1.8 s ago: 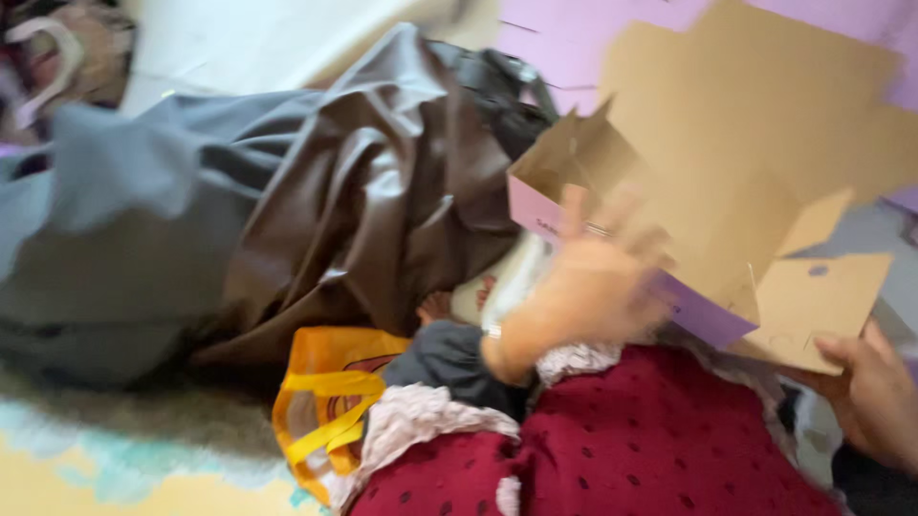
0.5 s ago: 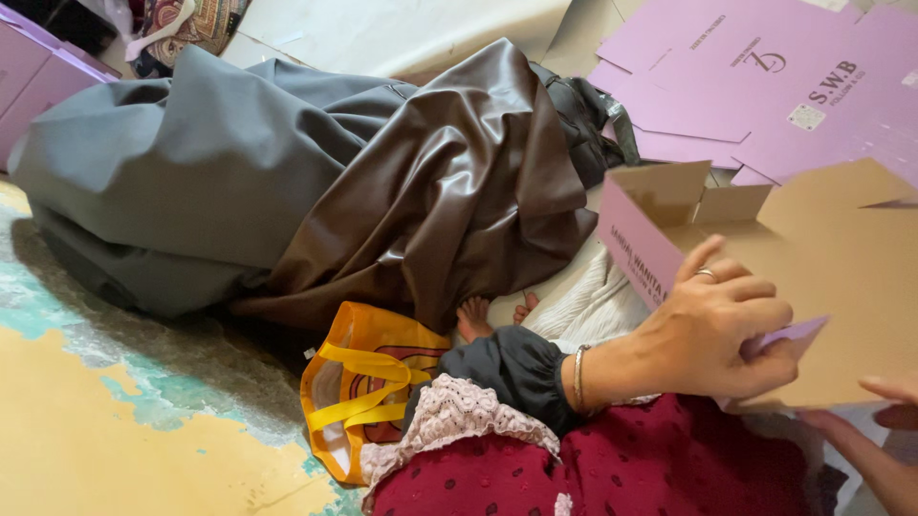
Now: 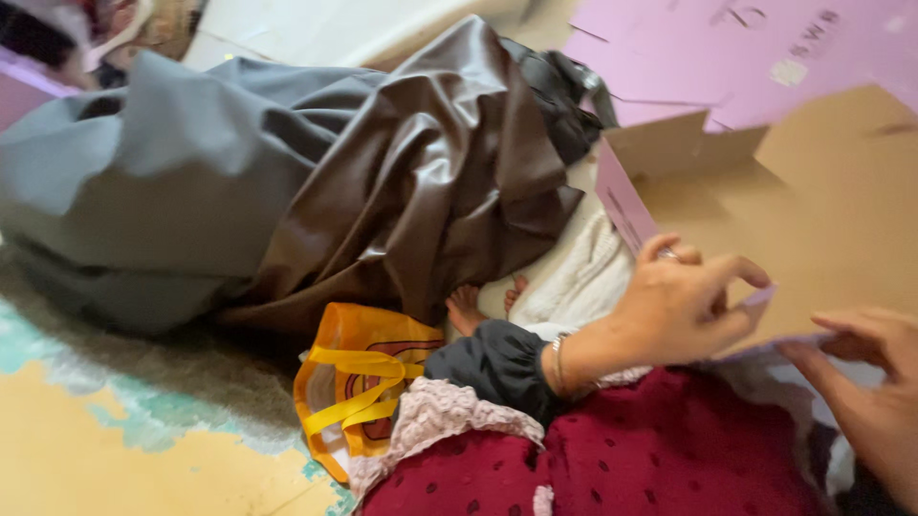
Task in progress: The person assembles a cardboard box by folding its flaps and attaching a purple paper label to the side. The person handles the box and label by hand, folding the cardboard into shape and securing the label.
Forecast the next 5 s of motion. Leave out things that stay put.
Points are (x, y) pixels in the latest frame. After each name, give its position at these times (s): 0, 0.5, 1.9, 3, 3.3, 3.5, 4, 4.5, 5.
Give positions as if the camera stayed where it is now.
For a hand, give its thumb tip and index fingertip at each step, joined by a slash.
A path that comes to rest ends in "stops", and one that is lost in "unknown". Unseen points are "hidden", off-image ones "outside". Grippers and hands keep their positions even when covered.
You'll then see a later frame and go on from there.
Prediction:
purple cardboard shoe box: (782, 222) (811, 223) (816, 216) (807, 218) stops
left hand: (756, 311)/(752, 294) (738, 326)/(752, 309) (738, 336)/(741, 334) (751, 322)/(743, 316) (749, 317)/(736, 319) (750, 321)/(737, 322) (751, 319)/(733, 321) (746, 311)/(734, 318) (743, 310)/(739, 307)
right hand: (792, 351)/(828, 331) (771, 343)/(803, 318) (765, 351)/(748, 355) (770, 373)/(754, 376) (771, 375)/(756, 374) (770, 371)/(753, 369) (766, 356)/(746, 352) (760, 349)/(751, 357) (749, 350)/(741, 358)

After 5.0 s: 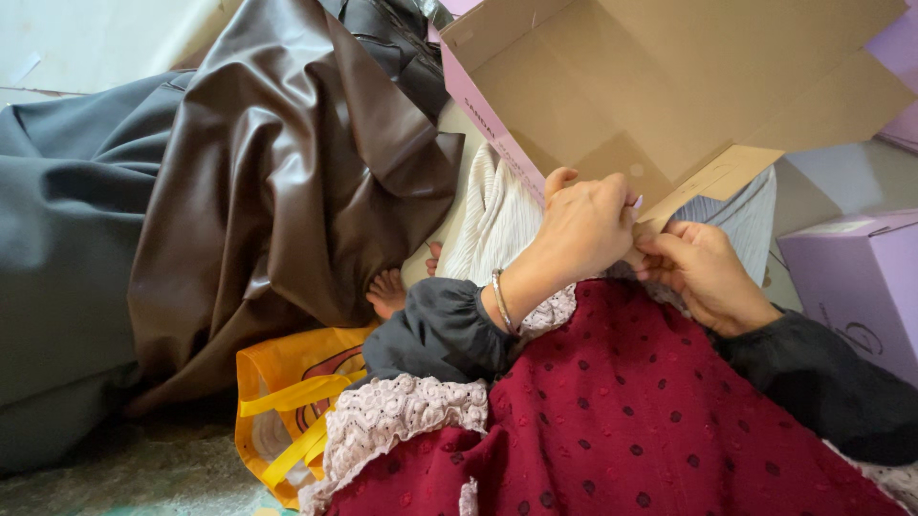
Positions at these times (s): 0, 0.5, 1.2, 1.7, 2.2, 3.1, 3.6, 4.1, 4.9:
purple cardboard shoe box: (660, 93) (659, 91) (659, 87) (659, 88) (659, 88) (697, 90) (691, 93) (690, 80) (700, 92)
left hand: (628, 206)/(625, 203) (626, 208)/(627, 206) (613, 234)/(613, 228) (606, 223)/(611, 219) (612, 226)/(614, 214) (589, 242)/(604, 231) (582, 237)/(590, 235) (562, 217)/(570, 208) (594, 191)/(594, 187)
right hand: (648, 238)/(644, 248) (641, 237)/(636, 246) (636, 239)/(627, 242) (634, 235)/(625, 238) (637, 230)/(625, 230) (612, 230)/(609, 231) (608, 233)/(606, 230) (672, 151)/(660, 135) (693, 198)/(706, 183)

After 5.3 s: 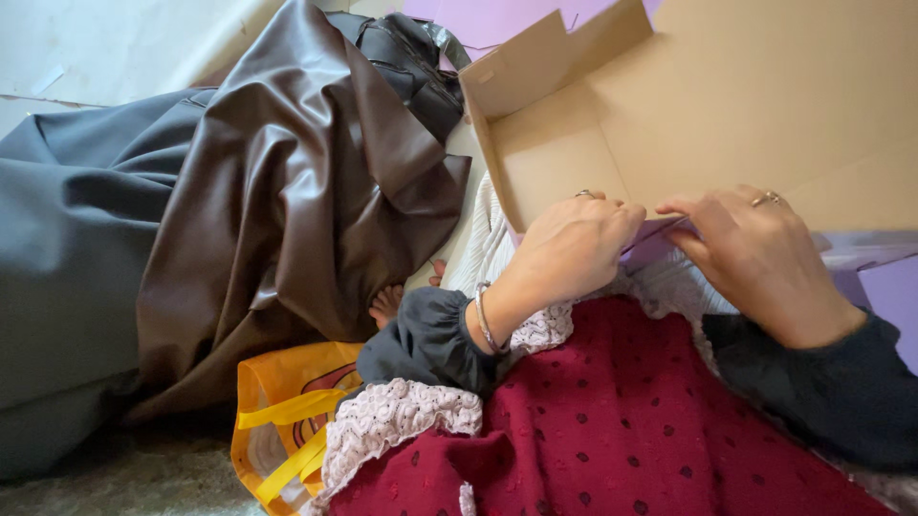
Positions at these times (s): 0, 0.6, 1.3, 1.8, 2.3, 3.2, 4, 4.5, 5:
purple cardboard shoe box: (696, 122) (688, 121) (662, 90) (653, 92) (663, 100) (686, 125) (686, 134) (662, 143) (651, 146)
left hand: (618, 242)/(624, 232) (597, 245)/(608, 230) (627, 208)/(644, 166) (630, 215)/(639, 177) (655, 197)/(652, 185) (666, 204)/(660, 211) (655, 207)/(649, 208) (645, 222)/(640, 227) (643, 234)/(664, 224)
right hand: (669, 238)/(673, 206) (699, 199)/(724, 179) (669, 224)/(640, 182) (643, 216)/(674, 155) (663, 208)/(675, 175) (667, 230)/(651, 231) (677, 245)/(658, 244) (665, 273)/(652, 267) (669, 278)/(662, 258)

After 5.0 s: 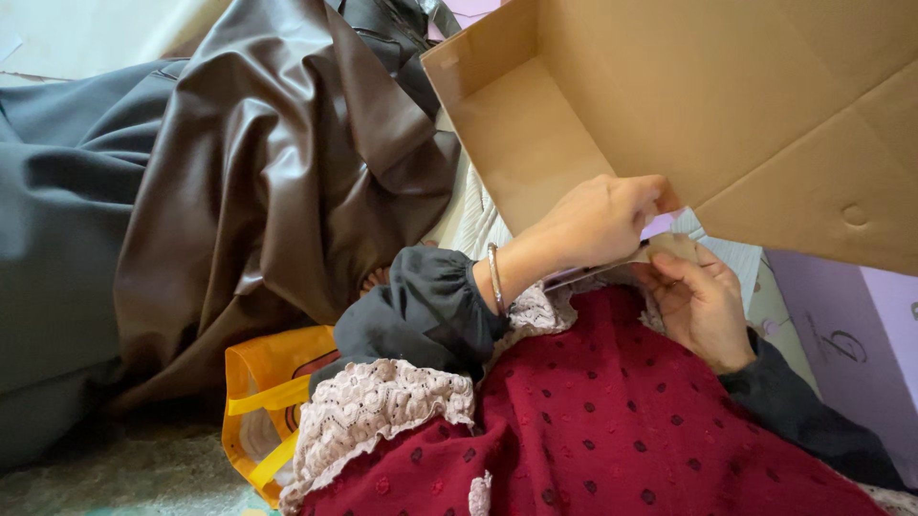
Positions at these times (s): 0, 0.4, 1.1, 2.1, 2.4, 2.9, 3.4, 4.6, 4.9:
left hand: (642, 214)/(664, 204) (657, 218)/(659, 211) (658, 212)/(660, 214) (647, 227)/(655, 211) (647, 224)/(656, 209) (651, 206)/(650, 208) (654, 215)/(660, 215) (638, 226)/(639, 220) (659, 242)/(664, 217)
right hand: (667, 259)/(660, 239) (665, 255)/(661, 235) (652, 257)/(648, 246) (663, 240)/(650, 243) (659, 242)/(673, 228) (667, 244)/(675, 231) (665, 240)/(668, 227) (656, 255)/(663, 236) (655, 245)/(664, 221)

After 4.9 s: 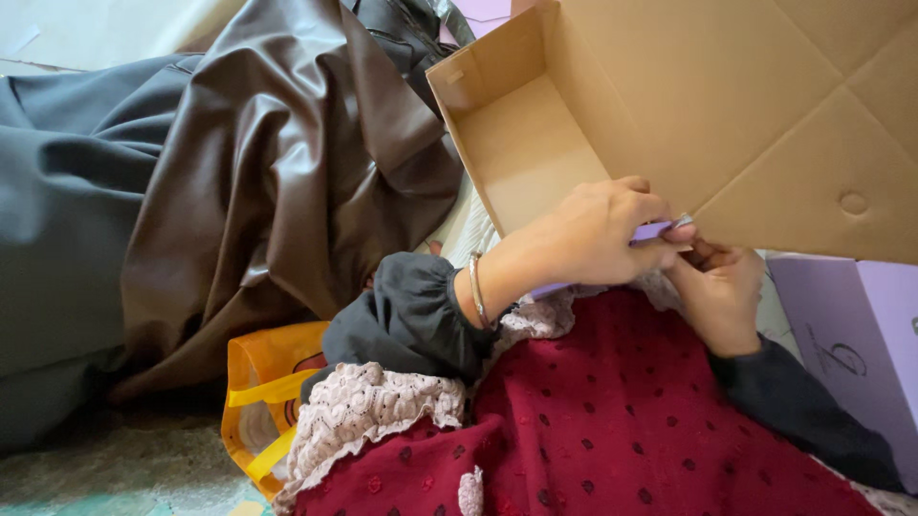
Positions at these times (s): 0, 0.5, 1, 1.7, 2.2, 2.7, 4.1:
purple cardboard shoe box: (657, 122) (649, 111) (654, 104) (660, 116) (648, 101) (635, 87) (687, 86)
left hand: (662, 247)/(668, 222) (651, 227)/(643, 208) (636, 214)/(634, 202) (607, 226)/(612, 215) (602, 224)/(615, 203) (640, 219)/(641, 125) (620, 203)/(619, 163)
right hand: (658, 250)/(667, 227) (662, 225)/(684, 211) (655, 215)/(669, 196) (638, 240)/(644, 219) (620, 236)/(631, 201) (651, 190)/(643, 177) (628, 207)/(658, 155)

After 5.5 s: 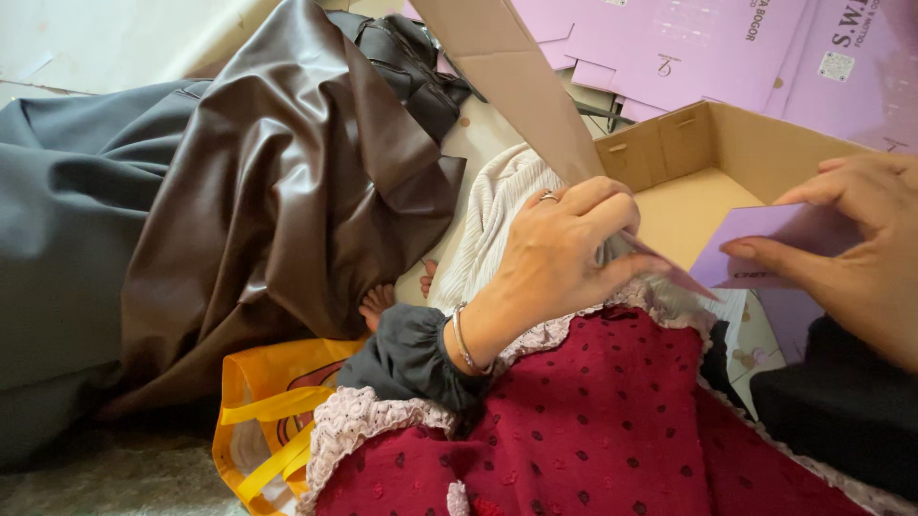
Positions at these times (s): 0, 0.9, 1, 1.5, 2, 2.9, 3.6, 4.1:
purple cardboard shoe box: (681, 186) (709, 194) (695, 188) (682, 186) (682, 187) (706, 189) (701, 166) (707, 160)
left hand: (664, 269)/(621, 232) (707, 305)/(681, 224) (709, 303)/(660, 237) (689, 282)/(627, 235) (676, 287)/(629, 252) (667, 281)/(686, 217) (624, 229)/(611, 184) (691, 304)/(626, 178)
right hand: (744, 247)/(790, 209) (763, 272)/(799, 241) (756, 266)/(809, 234) (745, 293)/(786, 273) (738, 308)/(732, 279) (712, 305)/(725, 270) (721, 269)/(748, 245) (703, 263)/(734, 224)

